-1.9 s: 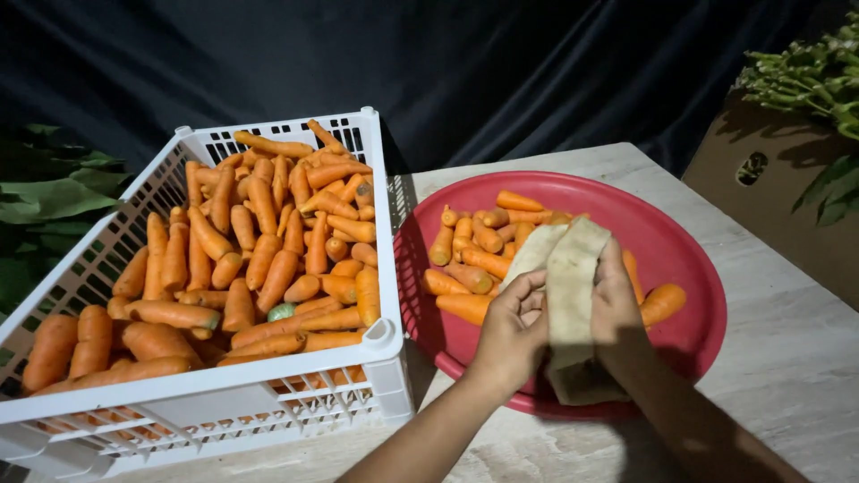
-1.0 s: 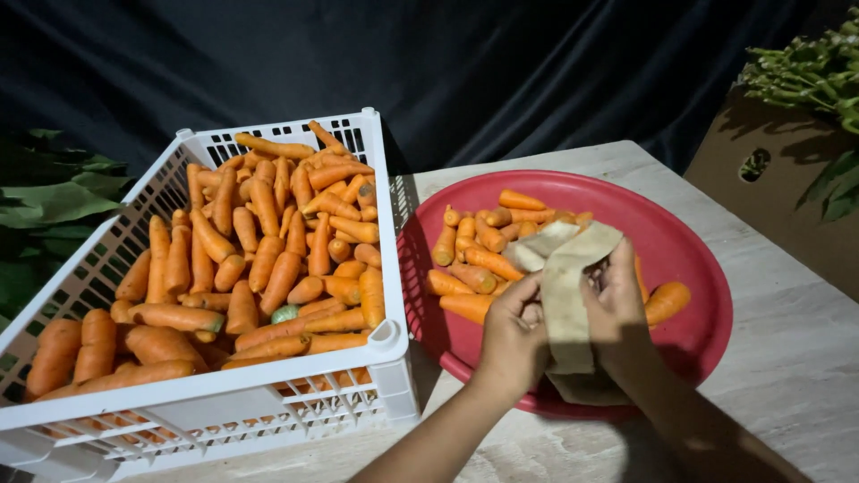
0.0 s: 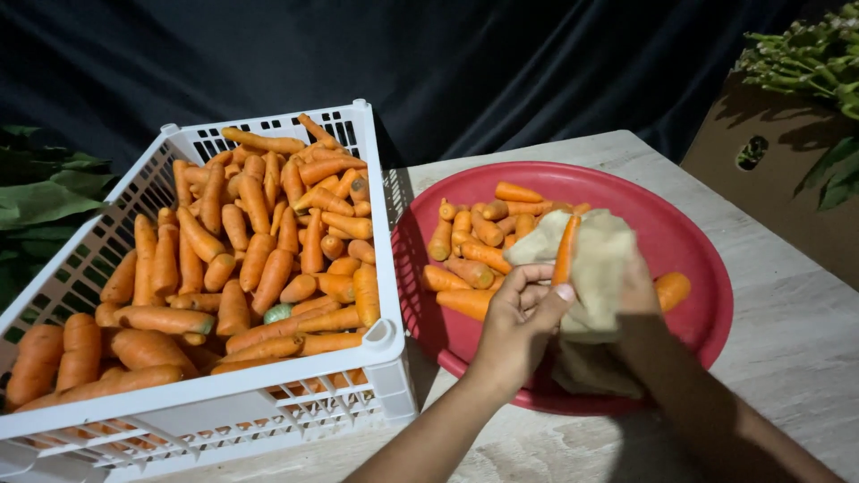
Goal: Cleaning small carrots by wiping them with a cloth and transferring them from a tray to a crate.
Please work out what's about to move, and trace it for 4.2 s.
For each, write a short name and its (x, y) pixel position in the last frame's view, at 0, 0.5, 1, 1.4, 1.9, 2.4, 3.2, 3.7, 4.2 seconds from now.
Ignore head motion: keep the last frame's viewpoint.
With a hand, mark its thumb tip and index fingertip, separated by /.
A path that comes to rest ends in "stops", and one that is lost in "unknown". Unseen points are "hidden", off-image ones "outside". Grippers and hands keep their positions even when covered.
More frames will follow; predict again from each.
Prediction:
beige cloth: (599, 288) (597, 299) (585, 304) (541, 287) (586, 285) (568, 265) (571, 259) (588, 297) (569, 279)
tapered orange carrot: (565, 258) (570, 267) (513, 284) (517, 254) (558, 279) (552, 293) (563, 297) (558, 268) (556, 282)
left hand: (568, 287)/(558, 270) (575, 296)/(555, 281) (572, 300)/(542, 273) (562, 293)/(532, 271) (581, 315)/(568, 296) (577, 302)/(558, 278) (596, 318)/(578, 279) (539, 275)/(542, 253) (553, 282)/(552, 255)
right hand: (575, 248)/(586, 211) (576, 248)/(585, 211) (603, 251)/(600, 243) (524, 307)/(525, 251) (601, 245)/(583, 273) (579, 244)/(571, 218) (577, 237)/(560, 229) (569, 243)/(566, 229) (583, 254)/(571, 228)

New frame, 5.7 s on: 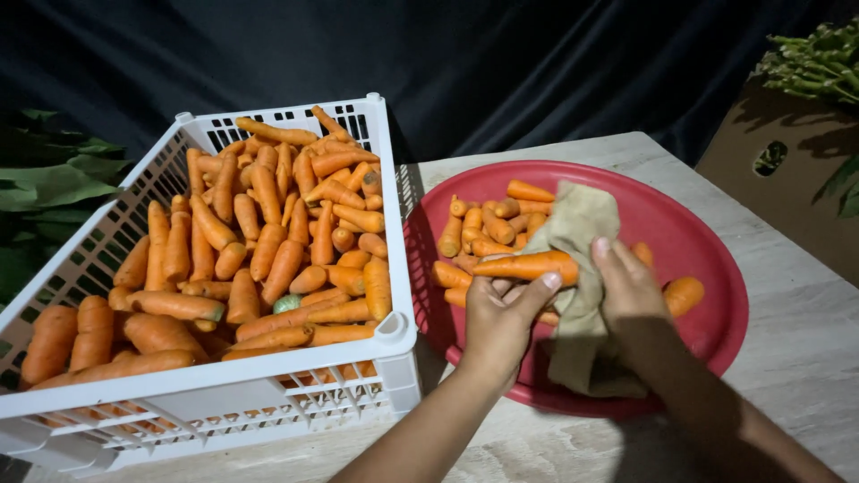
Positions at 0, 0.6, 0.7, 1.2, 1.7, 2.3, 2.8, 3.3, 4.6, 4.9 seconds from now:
beige cloth: (582, 293) (582, 307) (578, 301) (568, 304) (590, 312) (590, 316) (601, 295) (586, 314) (590, 315) (579, 325)
tapered orange carrot: (532, 267) (543, 268) (533, 264) (531, 273) (552, 280) (566, 289) (555, 272) (560, 283) (562, 280) (550, 277)
left hand: (564, 275)/(534, 258) (574, 286)/(544, 254) (547, 272)/(524, 252) (556, 272)/(532, 251) (552, 278)/(529, 251) (580, 295)/(550, 291) (557, 281)/(538, 268) (574, 295)/(556, 272) (580, 295)/(552, 266) (571, 286)/(554, 259)
right hand: (598, 242)/(591, 232) (583, 233)/(580, 231) (585, 233)/(583, 224) (561, 252)/(540, 231) (578, 239)/(567, 231) (594, 243)/(572, 237) (625, 219)/(619, 221) (588, 246)/(571, 229) (601, 238)/(583, 223) (572, 258)/(545, 244)

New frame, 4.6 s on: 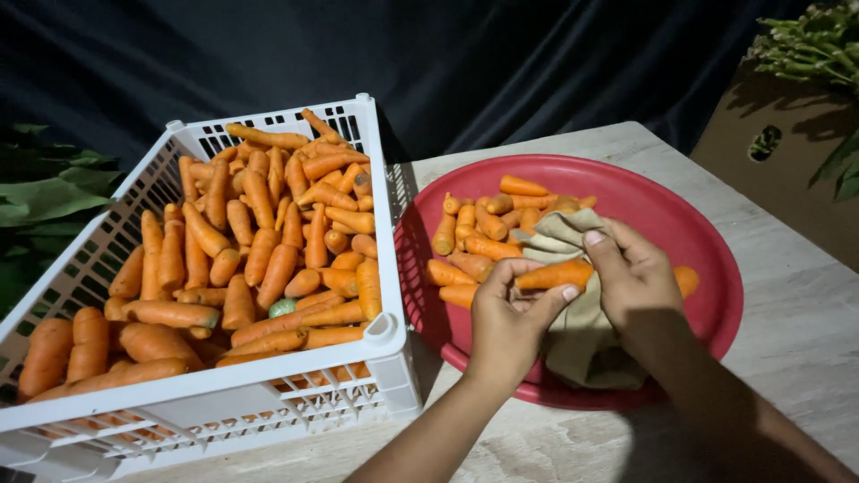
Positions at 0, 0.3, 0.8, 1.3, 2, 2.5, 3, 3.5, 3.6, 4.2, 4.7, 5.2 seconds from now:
beige cloth: (582, 309) (570, 319) (584, 293) (582, 310) (570, 322) (602, 312) (586, 329) (606, 312) (615, 321) (625, 306) (598, 320) (585, 307)
tapered orange carrot: (554, 275) (540, 272) (527, 256) (552, 268) (530, 273) (559, 276) (557, 299) (580, 287) (590, 297) (519, 256) (494, 250) (494, 250)
left hand: (572, 289)/(544, 261) (562, 281)/(544, 254) (523, 264)/(515, 249) (545, 273)/(542, 259) (556, 278)/(538, 258) (556, 281)/(554, 258) (550, 274)/(554, 272) (592, 311)/(583, 280) (606, 329)/(596, 290) (505, 270)/(506, 257) (518, 284)/(505, 246) (567, 316)/(528, 290)
right hand: (590, 231)/(573, 217) (561, 252)/(535, 239) (605, 224)/(592, 211) (610, 223)/(587, 229) (556, 257)/(538, 251) (619, 213)/(592, 219) (553, 267)/(541, 212) (605, 224)/(582, 222) (603, 225)/(581, 220) (649, 202)/(634, 199) (586, 240)/(569, 226) (585, 238)/(564, 219)

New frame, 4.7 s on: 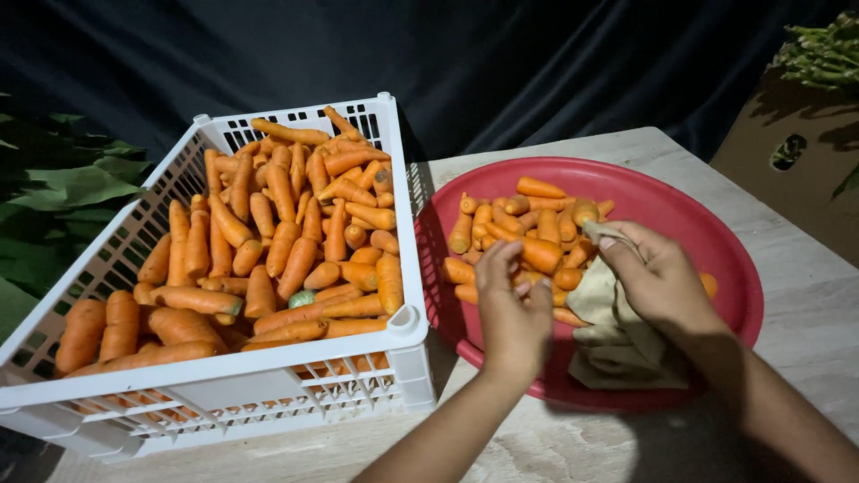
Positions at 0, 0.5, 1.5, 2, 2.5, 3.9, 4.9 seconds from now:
beige cloth: (615, 322) (603, 308) (540, 321) hidden hidden (590, 334) (607, 333)
stubby orange carrot: (187, 329) (187, 329) hidden hidden hidden (560, 277) (561, 261)
left hand: (535, 284)/(523, 245) (583, 318)/(544, 291) (252, 285)/(261, 258) (226, 311)/(182, 283) (281, 245)/(249, 202) (562, 278)/(568, 251) (561, 274)/(556, 256)
right hand: (605, 241)/(587, 227) (605, 240)/(584, 219) (500, 289)/(540, 287) unknown

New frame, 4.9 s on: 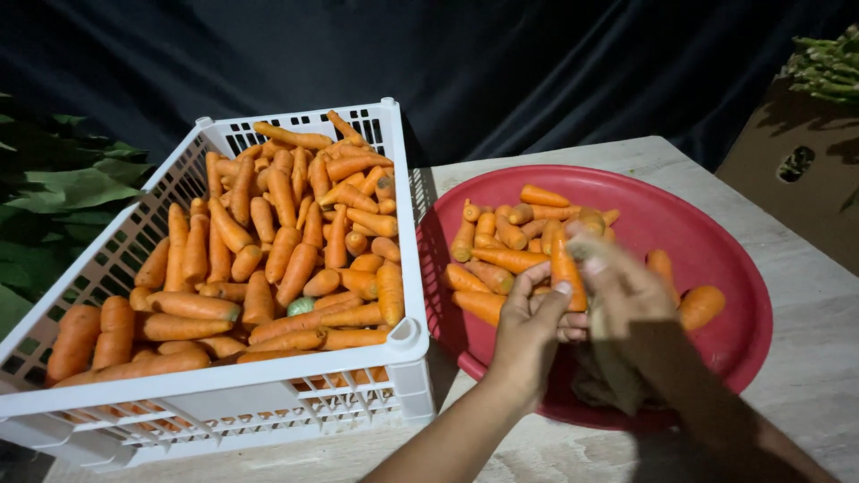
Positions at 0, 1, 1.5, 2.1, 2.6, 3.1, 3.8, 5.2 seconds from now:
beige cloth: (611, 346) (638, 342) (593, 352) (656, 343) (599, 358) (623, 342) (599, 357) (654, 351)
stubby orange carrot: (565, 271) (619, 300) (627, 304) (638, 308) (565, 265) (597, 293) (546, 283) (628, 332)
left hand: (565, 284)/(560, 266) (606, 315)/(612, 283) (574, 288)/(585, 269) (626, 331)/(631, 278) (580, 296)/(572, 269) (612, 329)/(599, 280) (574, 286)/(555, 259) (630, 347)/(638, 316)
right hand: (596, 265)/(571, 243) (642, 230)/(616, 231) (565, 291)/(545, 252) (659, 223)/(632, 215) (577, 276)/(561, 236) (607, 251)/(581, 248) (585, 263)/(559, 241) (628, 254)/(602, 262)

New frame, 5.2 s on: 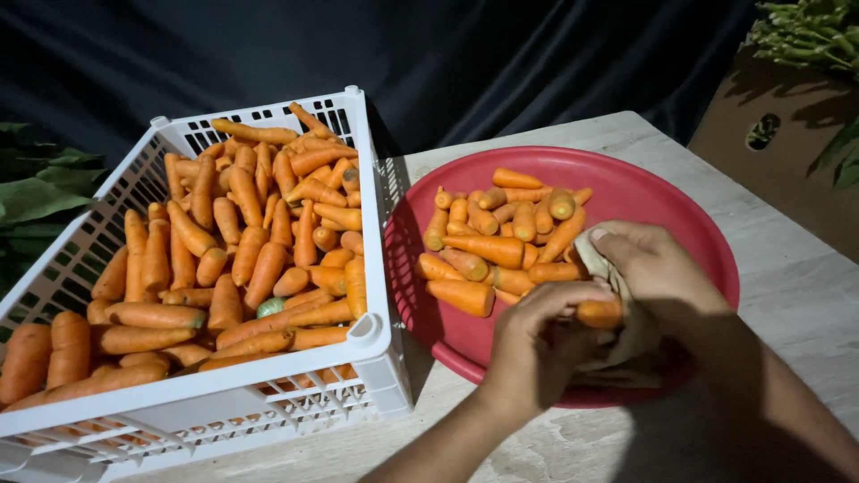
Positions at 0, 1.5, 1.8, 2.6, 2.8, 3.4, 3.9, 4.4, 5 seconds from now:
beige cloth: (628, 329) (581, 346) (595, 328) (588, 333) (595, 332) (619, 321) (593, 331) (600, 311) (601, 328)
stubby orange carrot: (599, 313) (551, 245) (574, 278) (565, 277) (573, 276) (586, 276) (568, 274) (567, 260) (579, 276)
left hand: (602, 328)/(607, 297) (564, 284)/(545, 242) (597, 304)/(578, 250) (576, 287)/(563, 249) (585, 293)/(576, 250) (578, 298)/(582, 261) (577, 292)/(568, 255) (565, 285)/(564, 249) (591, 308)/(574, 260)
right hand: (599, 234)/(575, 243) (543, 265)/(518, 238) (581, 227)/(558, 205) (567, 243)/(542, 222) (585, 233)/(564, 217) (616, 223)/(585, 219) (577, 235)/(554, 217) (605, 219)/(582, 207) (600, 233)/(589, 237)

